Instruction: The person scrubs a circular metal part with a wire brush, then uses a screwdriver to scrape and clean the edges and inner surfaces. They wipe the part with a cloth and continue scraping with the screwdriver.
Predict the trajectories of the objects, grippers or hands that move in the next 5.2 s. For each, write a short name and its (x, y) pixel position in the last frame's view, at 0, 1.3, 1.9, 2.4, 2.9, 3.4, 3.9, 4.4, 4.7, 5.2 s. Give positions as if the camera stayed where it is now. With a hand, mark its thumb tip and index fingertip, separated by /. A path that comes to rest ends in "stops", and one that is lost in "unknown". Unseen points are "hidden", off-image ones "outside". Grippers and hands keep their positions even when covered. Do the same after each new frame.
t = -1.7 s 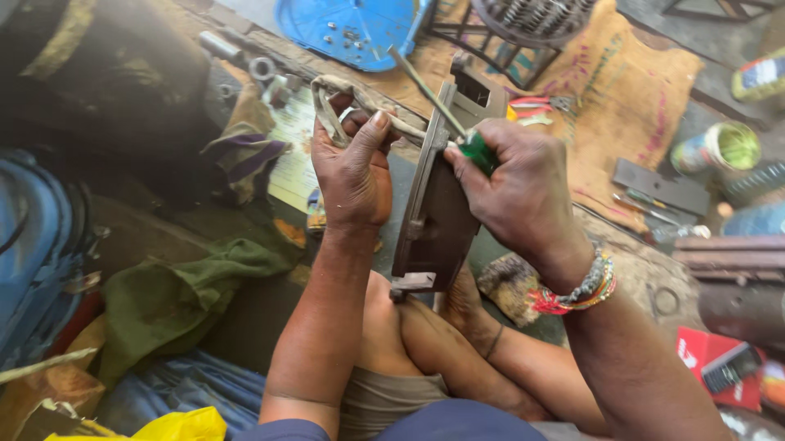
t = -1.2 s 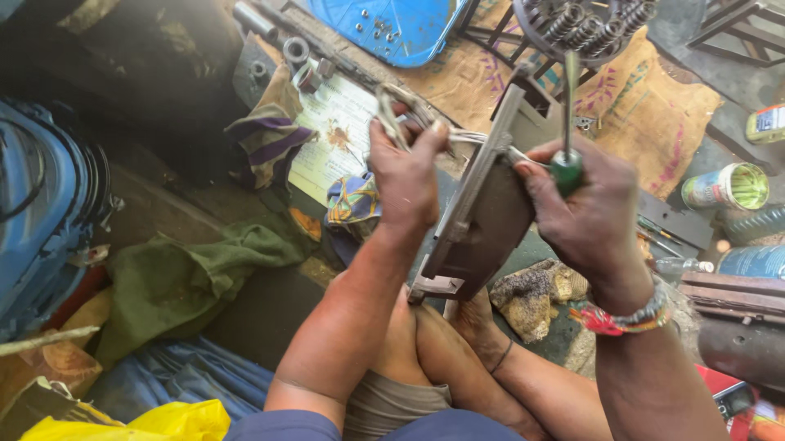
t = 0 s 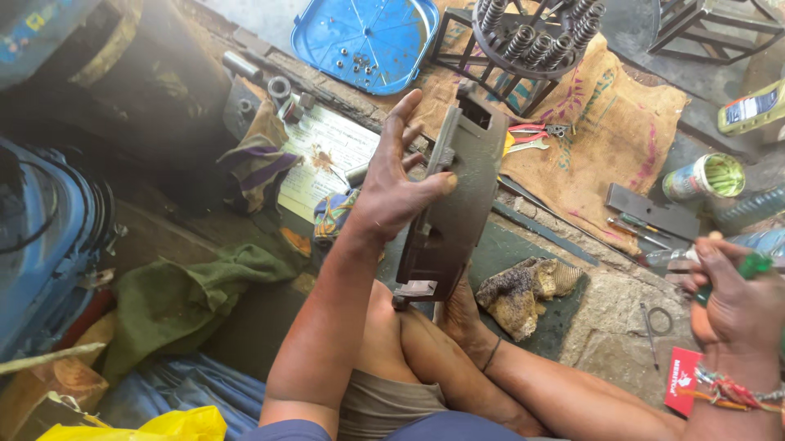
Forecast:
circular metal clutch cover: (456, 196) (481, 179) (474, 200) (445, 195) (441, 207) stops
green-handled screwdriver: (742, 269) (499, 192) (545, 163) (507, 188) (476, 126) (482, 99) (458, 122) (453, 120) (460, 105) (447, 123)
twisted cloth strip: (681, 255) hidden hidden hidden (455, 137) (453, 127) hidden hidden hidden hidden
left hand: (448, 182)/(409, 90) (481, 149)/(472, 77) (480, 198)/(481, 132) (447, 199)/(420, 137) (437, 190)/(416, 129) (441, 192)/(419, 131) stops
right hand: (703, 251)/(706, 249) (486, 208)/(496, 204) (518, 187)/(502, 183) (476, 215)/(467, 208) (468, 146)/(475, 141) (462, 130)/(465, 129) (451, 141)/(455, 127) (451, 137)/(463, 125) (451, 136)/(470, 117) (454, 139)/(462, 123)

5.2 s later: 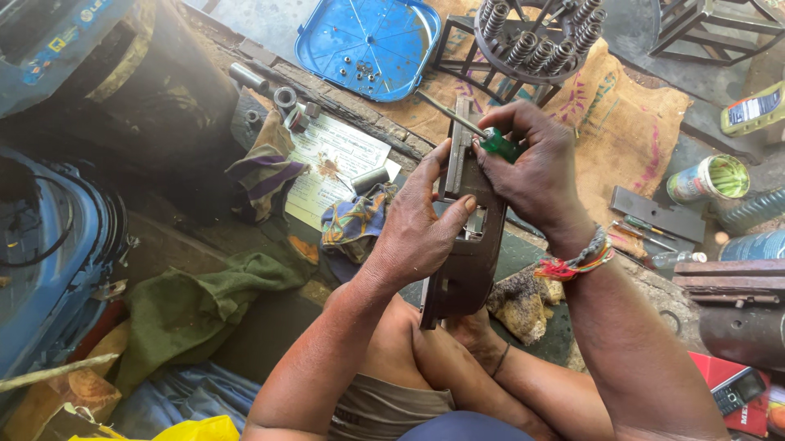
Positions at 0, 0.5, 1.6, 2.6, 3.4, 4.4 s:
circular metal clutch cover: (469, 214) (473, 217) (473, 222) (489, 216) stops
green-handled screwdriver: (472, 127) (487, 127) (479, 136) (577, 157) (550, 169) (554, 152)
left hand: (471, 202)/(449, 137) (472, 202)/(451, 135) (474, 206)/(449, 139) (481, 206)/(453, 135) (482, 209)/(456, 134) (492, 200)/(472, 118)
right hand: (478, 143)/(488, 128) (481, 147)/(484, 137) (483, 152)/(487, 136) (584, 180)/(582, 148) (561, 180)/(538, 160) (563, 168)/(553, 138)

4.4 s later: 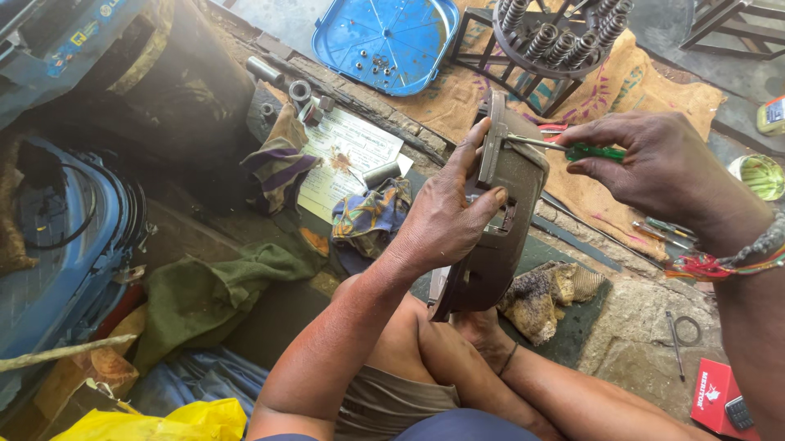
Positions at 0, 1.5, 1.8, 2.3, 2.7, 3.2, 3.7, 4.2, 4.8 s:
green-handled screwdriver: (564, 148) (575, 152) (558, 153) (551, 142) (569, 143) (593, 145) (572, 144) (558, 143) (588, 140)
left hand: (499, 194)/(481, 113) (493, 198)/(474, 119) (490, 196)/(467, 118) (491, 194)/(465, 124) (504, 187)/(485, 118) (494, 194)/(472, 123) (496, 195)/(477, 121) (492, 192)/(467, 120) (492, 191)/(476, 122)
right hand: (573, 165)/(564, 135) (590, 175)/(587, 144) (576, 165)/(560, 151) (562, 160)/(552, 133) (590, 153)/(570, 136) (616, 165)/(601, 137) (595, 161)/(572, 133) (572, 156)/(552, 134) (620, 147)/(595, 136)

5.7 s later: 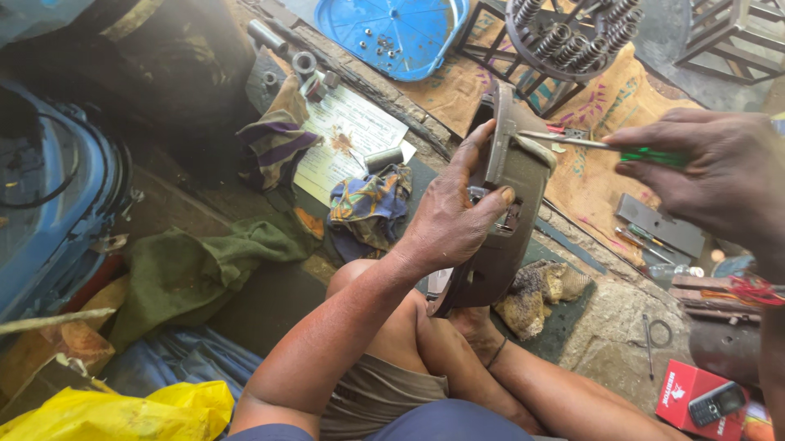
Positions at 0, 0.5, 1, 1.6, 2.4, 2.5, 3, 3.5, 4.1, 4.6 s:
green-handled screwdriver: (604, 145) (587, 146) (568, 140) (575, 140) (569, 139) (573, 139) (572, 117) (571, 94) (576, 102) (565, 131)
twisted cloth strip: (535, 149) (535, 149) (535, 149) (535, 149) (535, 149) (535, 149) (535, 149) (523, 127) (515, 128) (488, 118)
left hand: (504, 193)/(490, 118) (508, 195)/(494, 115) (504, 196)/(489, 121) (512, 192)/(499, 120) (512, 185)/(494, 116) (513, 185)/(495, 114) (503, 186)/(488, 119) (516, 186)/(498, 131) (495, 129)/(499, 117) (457, 108)/(456, 108)
right hand: (617, 168)/(608, 137) (609, 167)/(599, 141) (591, 156)/(571, 137) (582, 154)/(576, 138) (582, 153)/(576, 145) (588, 151)/(579, 143) (595, 127)/(600, 118) (534, 125)/(534, 117) (530, 133)/(530, 123) (531, 132)/(535, 120)

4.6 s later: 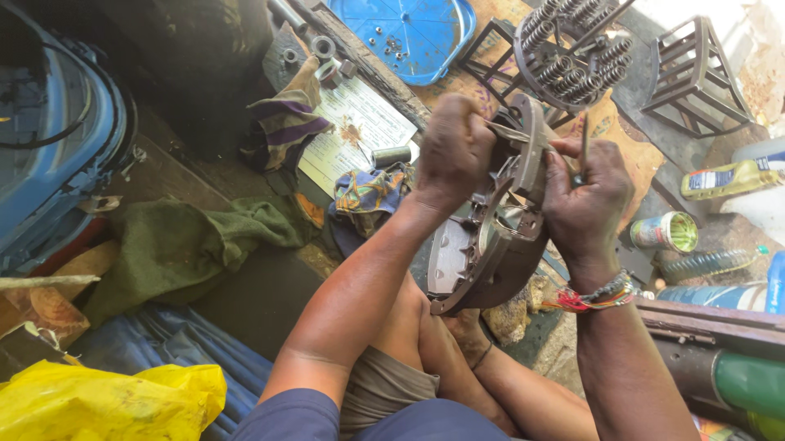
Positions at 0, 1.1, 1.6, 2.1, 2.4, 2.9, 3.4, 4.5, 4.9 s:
circular metal clutch cover: (500, 211) (479, 214) (487, 220) (494, 220) (500, 226) (485, 232) (483, 228) (488, 224) (499, 231)
green-handled screwdriver: (583, 157) (538, 151) (558, 158) (568, 151) (575, 164) (602, 176) (596, 170) (610, 179) (614, 202)
twisted cloth strip: (513, 134) (501, 149) (514, 158) (536, 151) (546, 160) (544, 171) (541, 173) (539, 165) (561, 178)
left hand: (483, 119)/(481, 119) (463, 132)/(464, 152) (481, 149)/(478, 165) (499, 144)/(500, 138) (493, 151)/(488, 164) (480, 145)/(475, 150) (470, 151)/(457, 165) (460, 174)/(450, 186) (482, 208)/(472, 212)
right hand: (550, 154)/(556, 143) (512, 153)/(519, 140) (528, 160)/(536, 147) (540, 158)/(548, 146) (545, 167)/(555, 152) (574, 168)/(569, 170) (574, 174)/(573, 185) (580, 177)/(563, 188) (592, 186)/(580, 194)

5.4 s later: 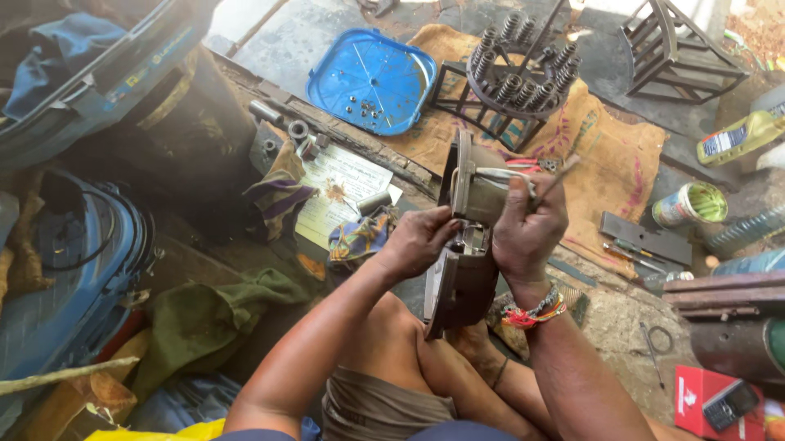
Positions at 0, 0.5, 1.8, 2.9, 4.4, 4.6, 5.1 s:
circular metal clutch cover: (470, 233) (469, 231) (443, 261) (474, 238) (454, 249) (451, 250) (446, 252)
green-handled screwdriver: (549, 186) (551, 180) (464, 191) (513, 176) (531, 177) (538, 176) (556, 187)
twisted cloth strip: (491, 175) (488, 171) (429, 190) (479, 109) (483, 168) (477, 177) (472, 185)
left hand: (454, 218)/(452, 221) (444, 217)/(439, 221) (392, 227)/(391, 240) (451, 130)/(450, 128) (476, 188)/(461, 177) (472, 200)/(458, 153) (456, 184)/(451, 182)
right hand: (527, 178)/(524, 186) (526, 178)/(529, 185) (446, 200)/(457, 185) (501, 185)/(500, 174) (492, 169)/(499, 149) (505, 168)/(504, 158) (520, 177)/(520, 163)

